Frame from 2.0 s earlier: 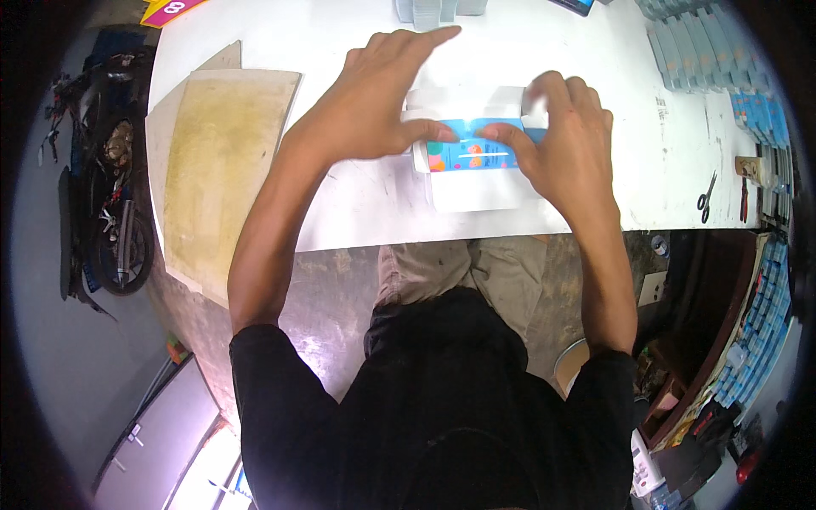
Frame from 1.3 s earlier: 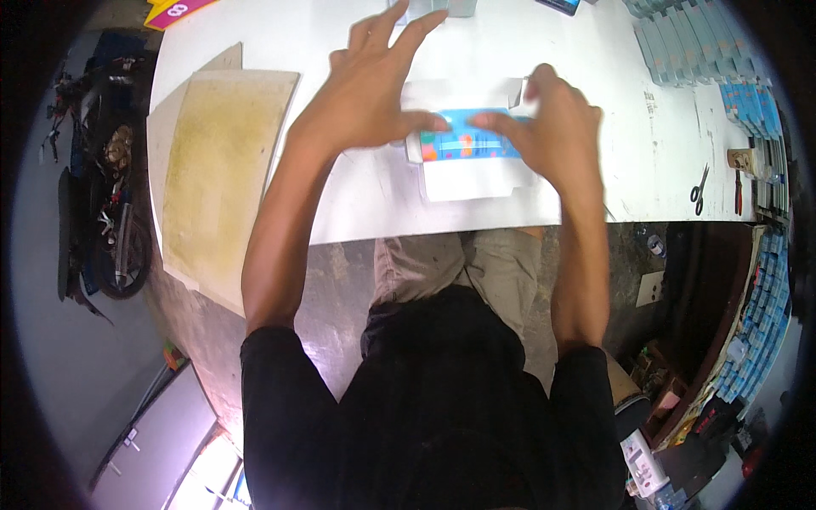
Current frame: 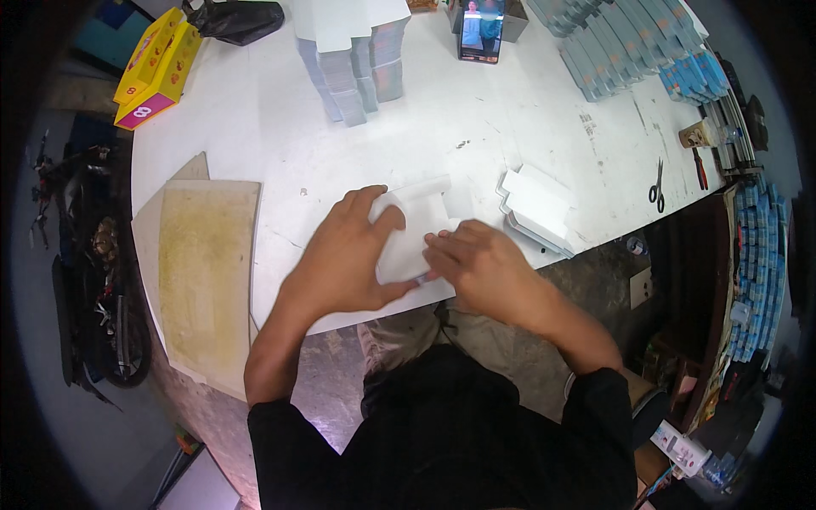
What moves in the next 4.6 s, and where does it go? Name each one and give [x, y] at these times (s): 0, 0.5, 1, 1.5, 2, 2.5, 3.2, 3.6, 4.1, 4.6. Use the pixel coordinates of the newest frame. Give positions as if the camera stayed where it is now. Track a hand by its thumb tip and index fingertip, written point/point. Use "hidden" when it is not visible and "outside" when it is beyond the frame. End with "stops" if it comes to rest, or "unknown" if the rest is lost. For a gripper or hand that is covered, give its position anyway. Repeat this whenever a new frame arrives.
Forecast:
blue and white carton blank: [416, 232] [412, 213] [407, 224] [541, 198] [541, 198] [541, 198] [541, 198] hidden hidden hidden
blue and white carton blank: hidden hidden hidden [416, 238] [410, 229] [398, 213] [410, 227] [540, 200] [545, 195] [545, 195]
blue and white carton blank: hidden hidden hidden hidden hidden hidden hidden [412, 238] [412, 229] [398, 210]
left hand: [408, 283]/[395, 225] [394, 235]/[378, 129] [399, 253]/[378, 138] [384, 241]/[381, 216] [400, 273]/[394, 222] [382, 236]/[337, 131] [410, 284]/[368, 160] [388, 241]/[370, 218] [401, 271]/[391, 239] [387, 237]/[360, 135]
right hand: [438, 280]/[435, 254] [420, 215]/[456, 180] [429, 236]/[422, 216] [490, 267]/[494, 241] [439, 278]/[439, 257] [408, 214]/[445, 175] [446, 262]/[423, 239] [542, 252]/[543, 230] [434, 280]/[426, 258] [410, 209]/[441, 177]

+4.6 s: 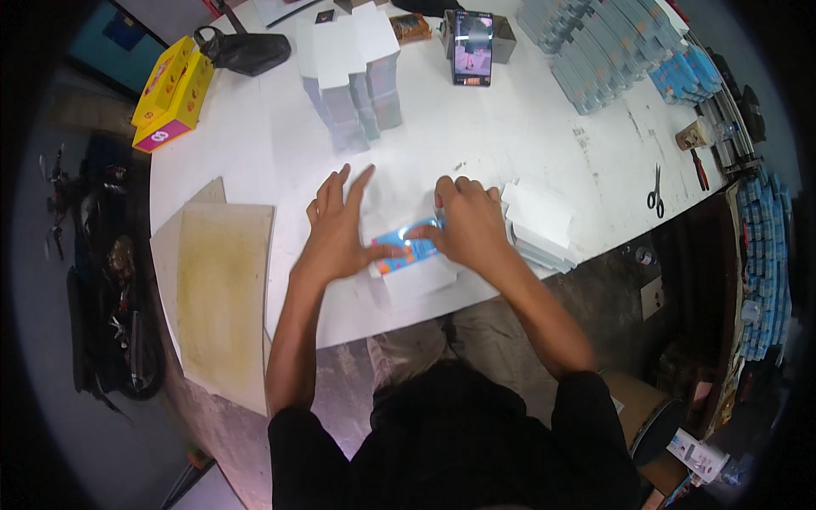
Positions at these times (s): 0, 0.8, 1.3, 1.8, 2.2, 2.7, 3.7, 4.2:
blue and white carton blank: [403, 236] [509, 223] [544, 218] [544, 218] [544, 218] [544, 218] hidden hidden
blue and white carton blank: hidden [414, 258] [413, 259] [408, 242] [411, 235] [403, 242] [544, 215] [544, 215]
left hand: [394, 261]/[366, 168] [404, 305]/[364, 203] [396, 266]/[387, 244] [398, 270]/[388, 205] [396, 252]/[375, 162] [392, 265]/[374, 168] [404, 302]/[397, 256] [391, 262]/[375, 186]
right hand: [414, 235]/[441, 204] [524, 266]/[511, 248] [441, 298]/[429, 274] [423, 255]/[437, 224] [417, 236]/[455, 201] [415, 257]/[406, 216] [435, 301]/[425, 282] [411, 242]/[437, 207]

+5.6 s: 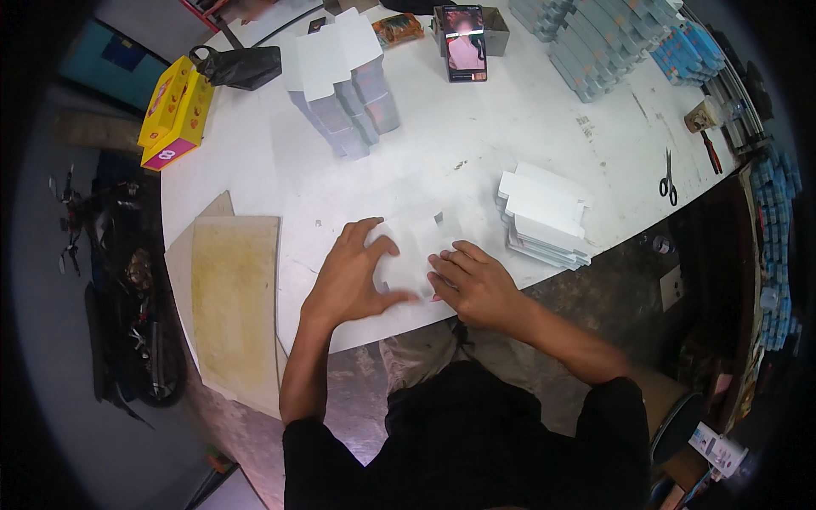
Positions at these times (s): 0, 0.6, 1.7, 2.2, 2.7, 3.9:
blue and white carton blank: [411, 255] [402, 231] [545, 201] [546, 200] [546, 200] hidden
blue and white carton blank: hidden hidden [419, 254] [416, 251] [407, 240] [542, 199]
left hand: [403, 292]/[390, 252] [387, 260]/[358, 176] [395, 263]/[387, 226] [416, 308]/[407, 247] [400, 261]/[372, 176] [392, 264]/[377, 231]
right hand: [443, 295]/[434, 276] [413, 228]/[435, 196] [554, 257]/[551, 232] [443, 292]/[433, 276] [416, 233]/[439, 194] [552, 260]/[551, 235]

